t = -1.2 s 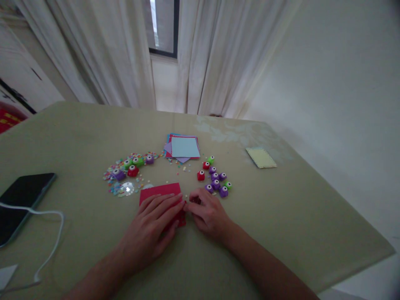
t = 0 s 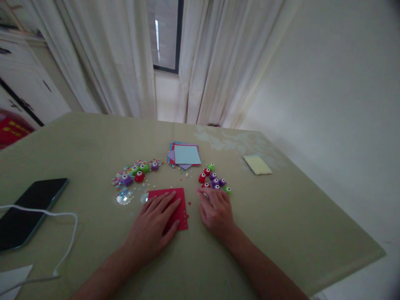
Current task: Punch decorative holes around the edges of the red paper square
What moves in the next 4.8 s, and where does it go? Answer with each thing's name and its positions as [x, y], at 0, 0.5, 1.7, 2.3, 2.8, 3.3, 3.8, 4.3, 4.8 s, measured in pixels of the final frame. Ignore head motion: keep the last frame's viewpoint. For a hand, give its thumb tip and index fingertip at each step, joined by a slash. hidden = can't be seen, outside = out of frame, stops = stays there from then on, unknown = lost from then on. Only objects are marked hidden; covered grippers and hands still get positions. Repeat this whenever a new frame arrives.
purple craft punch: [154, 166] hidden [189, 201] [187, 202] [186, 205] [187, 204] [185, 207] stops
left hand: [175, 219]/[181, 200] [181, 225]/[181, 201] [180, 222]/[181, 195] [180, 221]/[180, 194] [179, 223]/[179, 195] stops
right hand: [202, 201]/[194, 191] [158, 171]/[149, 162] [188, 207]/[187, 198] [187, 208]/[186, 198] [187, 210]/[186, 201] [187, 210]/[185, 201] [187, 212]/[185, 204] stops

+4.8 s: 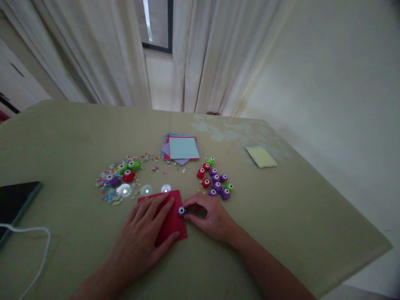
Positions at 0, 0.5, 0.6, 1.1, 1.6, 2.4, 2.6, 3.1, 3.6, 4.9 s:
purple craft punch: [182, 212] [182, 212] [182, 212] [181, 212] [183, 210] [184, 211] [184, 211] [200, 197] [210, 189] [210, 189]
red craft punch: [129, 176] [129, 176] [129, 176] [129, 176] [129, 176] [129, 176] [129, 176] [129, 176] [129, 176] [185, 203]
left hand: [174, 228]/[175, 199] [173, 230]/[176, 199] [173, 229]/[176, 199] [173, 229]/[176, 199] [174, 227]/[182, 202] [170, 222]/[184, 208] [170, 220]/[183, 208] [172, 222]/[174, 199] [179, 232]/[176, 209] [172, 224]/[172, 197]
right hand: [184, 216]/[182, 210] [185, 217]/[183, 211] [185, 216]/[181, 211] [185, 215]/[178, 211] [187, 216]/[180, 215] [187, 213]/[185, 218] [187, 212]/[184, 218] [198, 198]/[195, 195] [136, 186]/[132, 178] [187, 210]/[182, 198]

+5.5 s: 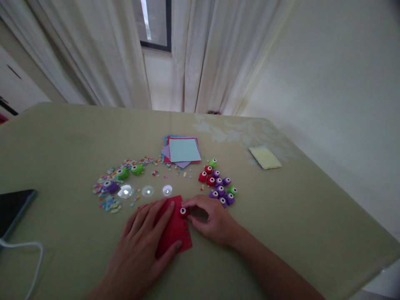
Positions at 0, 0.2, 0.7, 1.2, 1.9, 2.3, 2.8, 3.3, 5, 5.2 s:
left hand: [174, 236]/[174, 205] [176, 237]/[175, 205] [176, 237]/[175, 204] [176, 237]/[175, 204] [175, 235]/[186, 209] [172, 232]/[185, 209] [172, 230]/[176, 206] [172, 230]/[177, 205] unknown
right hand: [191, 218]/[181, 209] [190, 219]/[181, 210] [189, 219]/[181, 211] [190, 218]/[181, 210] [187, 224]/[180, 222] [190, 222]/[179, 220] [187, 218]/[181, 216] [185, 221]/[181, 217] [187, 218]/[177, 213] [186, 218]/[177, 212]

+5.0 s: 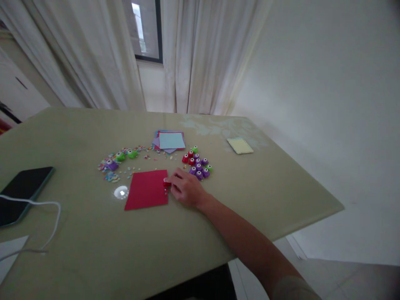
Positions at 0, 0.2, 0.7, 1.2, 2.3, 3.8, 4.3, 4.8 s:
red paper square: [148, 189] [148, 189] [148, 189] [148, 189] [150, 192] [141, 203] [149, 200] [148, 198]
red craft punch: [167, 183] [168, 183] [166, 184] [168, 183] [189, 164] stops
green craft punch: [132, 153] [132, 153] [132, 153] [132, 153] [132, 153] [166, 176] [173, 171] [170, 173]
right hand: [171, 186]/[164, 183] [170, 186]/[163, 182] [171, 185]/[163, 182] [173, 180]/[166, 177] [174, 174]/[169, 170] [166, 183]/[166, 177] [171, 175]/[172, 169] [169, 178]/[168, 171]

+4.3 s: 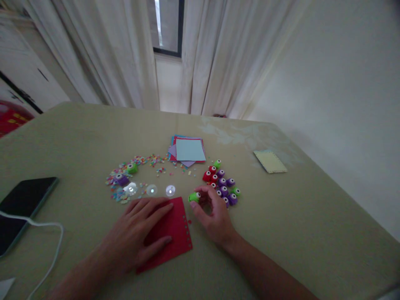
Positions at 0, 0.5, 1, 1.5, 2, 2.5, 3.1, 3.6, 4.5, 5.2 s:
red paper square: [162, 232] [162, 230] [161, 226] stops
green craft punch: [195, 197] [191, 200] [188, 201] stops
left hand: [169, 234]/[176, 206] [171, 237]/[177, 202] [170, 231]/[174, 202] [170, 228]/[173, 200] [169, 226]/[173, 201] [168, 224]/[174, 202] [166, 220]/[169, 199] [165, 219]/[168, 198] [165, 219]/[169, 202] [165, 219]/[171, 203]
right hand: [192, 202]/[194, 193] [190, 206]/[189, 195] [190, 208]/[185, 195] stops

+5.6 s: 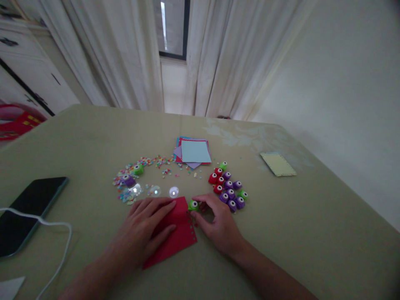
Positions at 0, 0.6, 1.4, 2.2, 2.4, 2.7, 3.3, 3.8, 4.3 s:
green craft punch: [194, 205] [193, 207] [191, 209] [191, 209] [190, 208] [191, 209] [196, 216] hidden hidden
left hand: [170, 222]/[177, 204] [171, 223]/[177, 204] [175, 231]/[182, 206] [175, 231]/[183, 206] [175, 231]/[183, 205] [173, 224]/[180, 206] [210, 181]/[213, 175] [220, 180]/[224, 182] [219, 182]/[223, 182]
right hand: [193, 211]/[192, 201] [192, 213]/[191, 202] [196, 215]/[189, 205] [195, 214]/[189, 205] [196, 215]/[190, 202] [196, 212]/[192, 204] [196, 216]/[187, 210] stops

